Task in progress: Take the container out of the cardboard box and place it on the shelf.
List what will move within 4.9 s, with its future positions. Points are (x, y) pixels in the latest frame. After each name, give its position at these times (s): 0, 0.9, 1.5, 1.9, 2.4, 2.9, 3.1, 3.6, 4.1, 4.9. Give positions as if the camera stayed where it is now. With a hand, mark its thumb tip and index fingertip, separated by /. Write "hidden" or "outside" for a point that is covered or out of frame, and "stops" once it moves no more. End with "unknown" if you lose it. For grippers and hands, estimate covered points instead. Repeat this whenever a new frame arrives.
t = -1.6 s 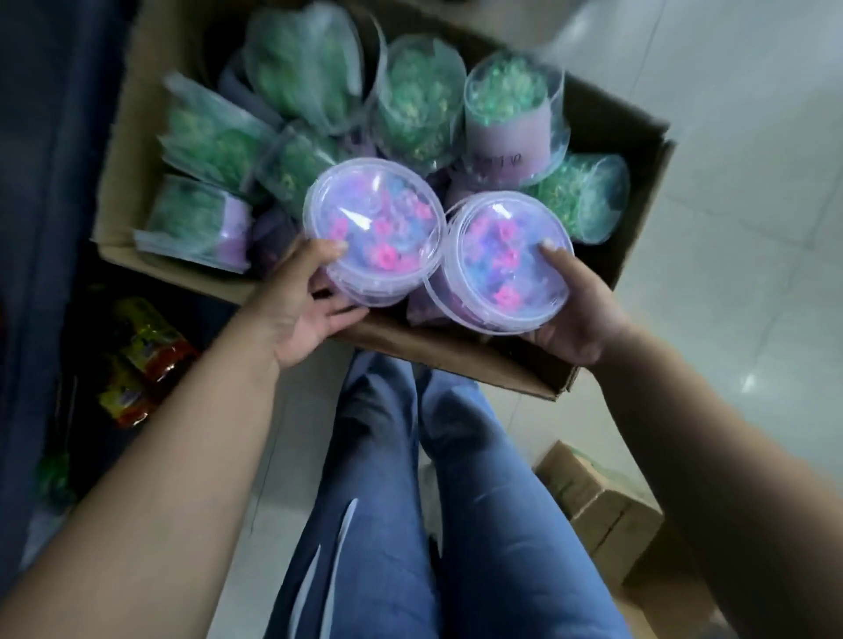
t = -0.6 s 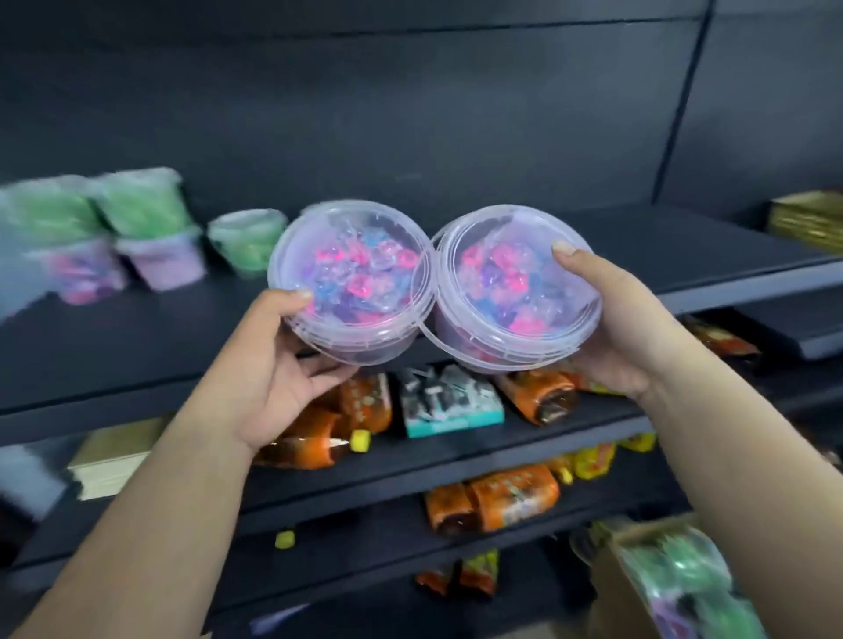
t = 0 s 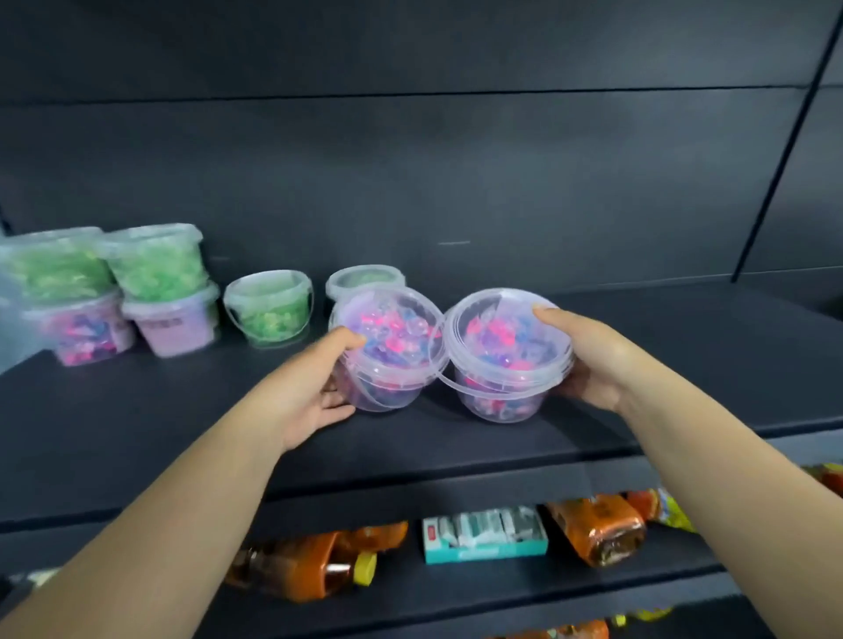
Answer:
clear tub of pink and blue pods: (387, 347) (438, 298) stops
clear tub of pink and blue pods: (506, 353) (513, 287) stops
left hand: (365, 340)/(369, 344) (430, 280)/(418, 293) (429, 277)/(415, 292) (497, 309)/(489, 289) outside outside outside outside outside outside
right hand: (527, 310)/(510, 326) (524, 268)/(525, 271) (530, 255)/(528, 267) (623, 303)/(622, 316) outside outside outside outside outside unknown

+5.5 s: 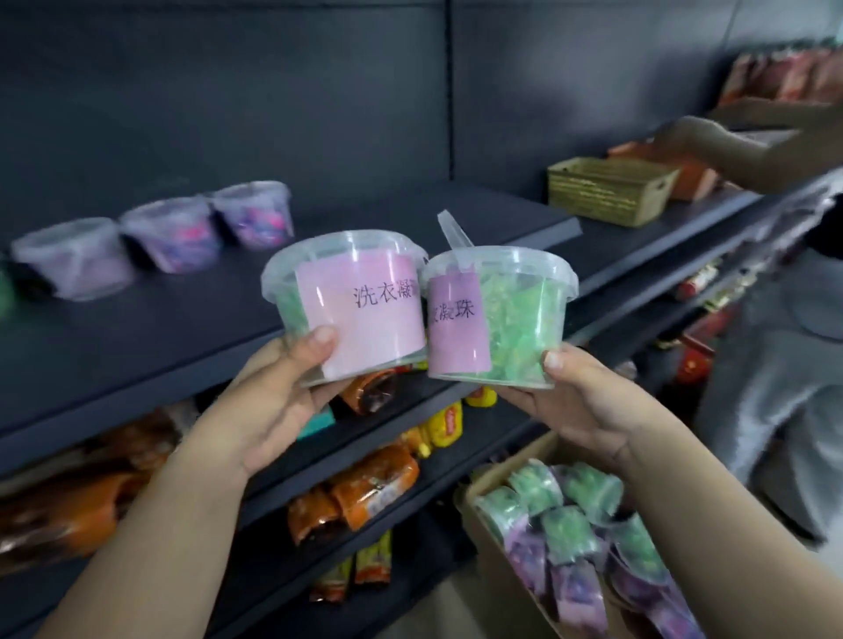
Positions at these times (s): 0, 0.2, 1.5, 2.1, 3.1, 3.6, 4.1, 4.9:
clear tub of green pods: (350, 303) (212, 309) (335, 205) (326, 194) hidden hidden hidden hidden
clear tub of green pods: (498, 316) (381, 309) (423, 191) (398, 182) hidden hidden hidden hidden
clear tub of green pods: (654, 533) (654, 533) (654, 533) (654, 533) (654, 533) (654, 533) (662, 544) (666, 546)
clear tub of pink and blue pods: (694, 621) (694, 621) (694, 621) (694, 621) (694, 621) (694, 621) (690, 629) (721, 621)
left hand: (331, 361)/(359, 323) (210, 370)/(244, 308) (365, 221)/(302, 209) (358, 209)/(292, 200) (688, 477)/(664, 468) (665, 537)/(652, 520) (682, 571)/(664, 511) (698, 550)/(644, 518)
right hand: (553, 374)/(484, 340) (386, 361)/(375, 316) (414, 201)/(434, 187) (390, 194)/(407, 182) (775, 464)/(787, 452) (710, 629)/outside (665, 615)/outside (710, 617)/(703, 629)

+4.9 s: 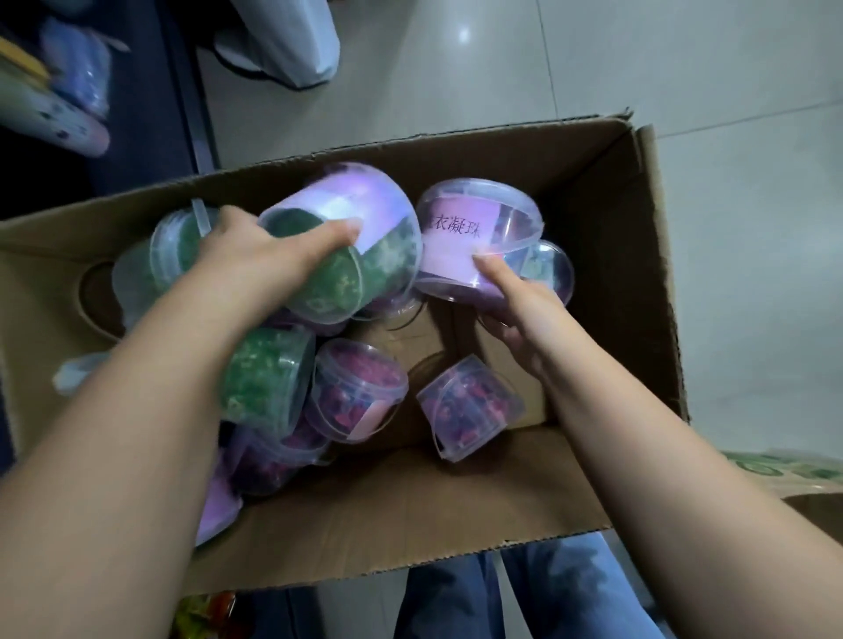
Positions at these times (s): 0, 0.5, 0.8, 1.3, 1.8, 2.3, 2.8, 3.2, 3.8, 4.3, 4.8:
clear tub of green pods: (342, 242) (340, 282) (184, 289) hidden hidden hidden hidden hidden hidden hidden hidden
clear tub of pink and blue pods: (476, 242) (487, 238) (472, 199) hidden hidden hidden hidden hidden hidden hidden hidden
left hand: (372, 214)/(283, 227) (341, 371)/(370, 303) (116, 358)/(279, 269) unknown
right hand: (464, 259)/(469, 280) (490, 253)/(491, 271) (436, 224)/(450, 246) unknown

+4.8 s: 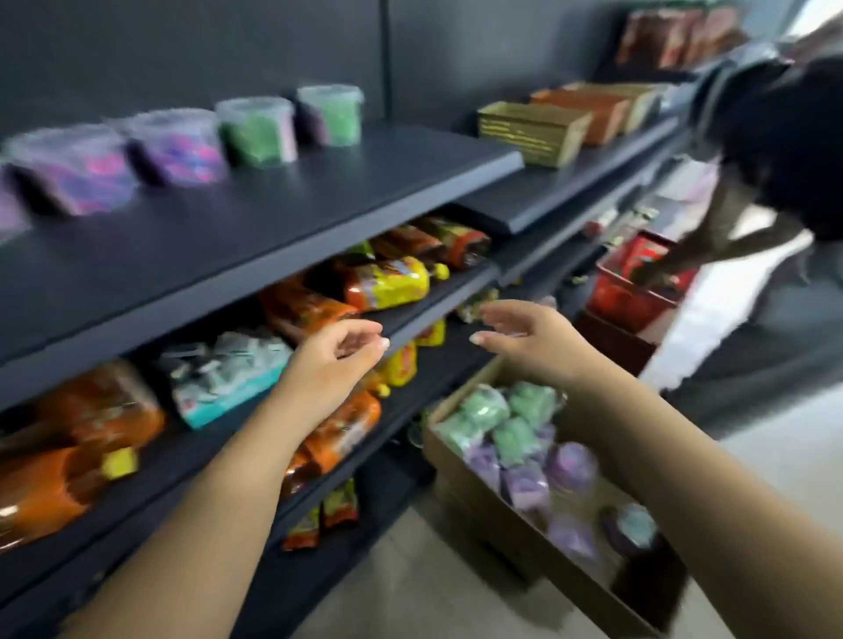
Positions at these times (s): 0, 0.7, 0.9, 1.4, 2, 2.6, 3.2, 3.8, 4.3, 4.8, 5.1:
clear tub of green pods: (515, 440) (515, 440) (515, 440) (516, 441) (522, 438) (525, 458) (537, 459) (551, 439) (564, 284) (367, 168) (59, 165)
clear tub of pink and blue pods: (573, 538) (573, 538) (573, 538) (572, 544) (554, 543) (575, 524) (584, 525) (607, 502) (626, 319) (470, 152) (259, 92)
left hand: (385, 337)/(388, 325) (524, 414)/(518, 415) (533, 425)/(529, 423) (503, 450)/(529, 428) (514, 454)/(525, 424) (543, 456)/(512, 439) (545, 449)/(534, 458) (565, 437)/(549, 445) (572, 273)/(564, 280) (384, 137)/(355, 155) (48, 97)/outside
right hand: (467, 338)/(471, 309) (584, 456)/(596, 467) (577, 493)/(593, 508) (557, 520)/(594, 532) (592, 526)/(578, 557) (609, 528)/(598, 531) (577, 507)/(605, 535) (599, 475)/(629, 514) (621, 312)/(640, 316) (482, 144)/(448, 140) (265, 80)/(247, 57)

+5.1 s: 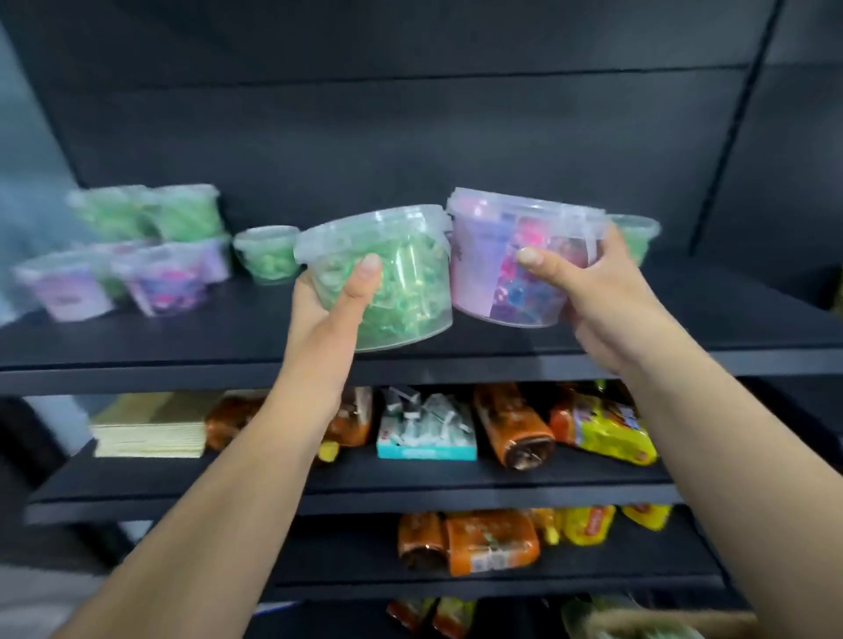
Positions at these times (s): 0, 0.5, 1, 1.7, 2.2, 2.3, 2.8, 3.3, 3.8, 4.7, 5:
clear tub of green pods: (378, 278) (117, 289) (20, 325) (4, 315) (12, 316) stops
clear tub of pink and blue pods: (523, 258) (216, 263) (112, 307) (101, 309) stops
left hand: (381, 253)/(356, 239) (104, 271)/(99, 263) (30, 330)/outside (2, 319)/outside (59, 377)/(46, 360) (160, 400)/(162, 379) outside outside outside outside outside
right hand: (521, 262)/(539, 218) (183, 272)/(269, 230) (96, 324)/(171, 272) (87, 335)/(159, 274) (174, 348)/(209, 314) (278, 392)/(304, 360) outside outside outside outside outside

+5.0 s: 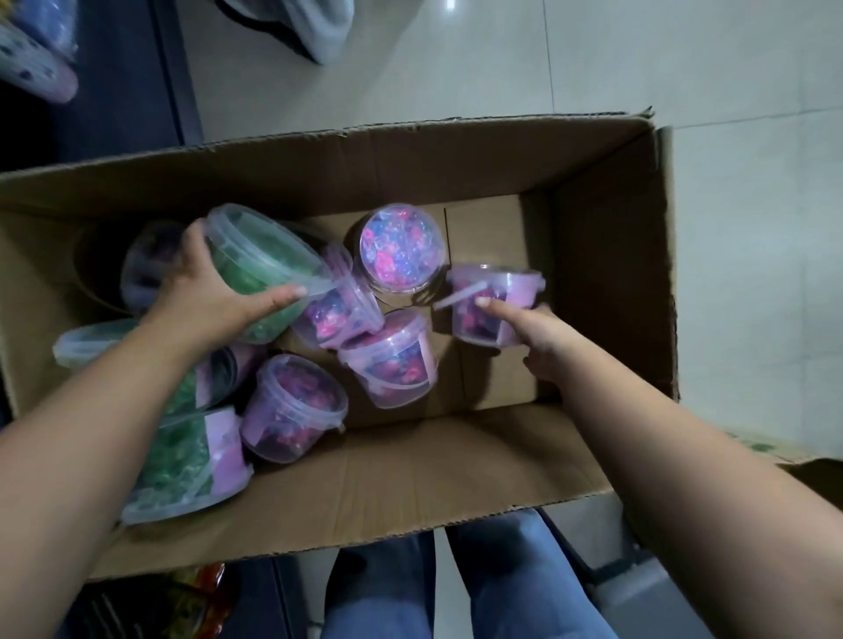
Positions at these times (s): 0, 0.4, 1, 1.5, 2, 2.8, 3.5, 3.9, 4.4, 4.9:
clear tub of green pods: (263, 270) (274, 303) hidden hidden hidden hidden hidden hidden hidden hidden
left hand: (297, 293)/(209, 215) (314, 318)/(215, 249) unknown
right hand: (477, 304)/(509, 304) (478, 274)/(488, 307) unknown

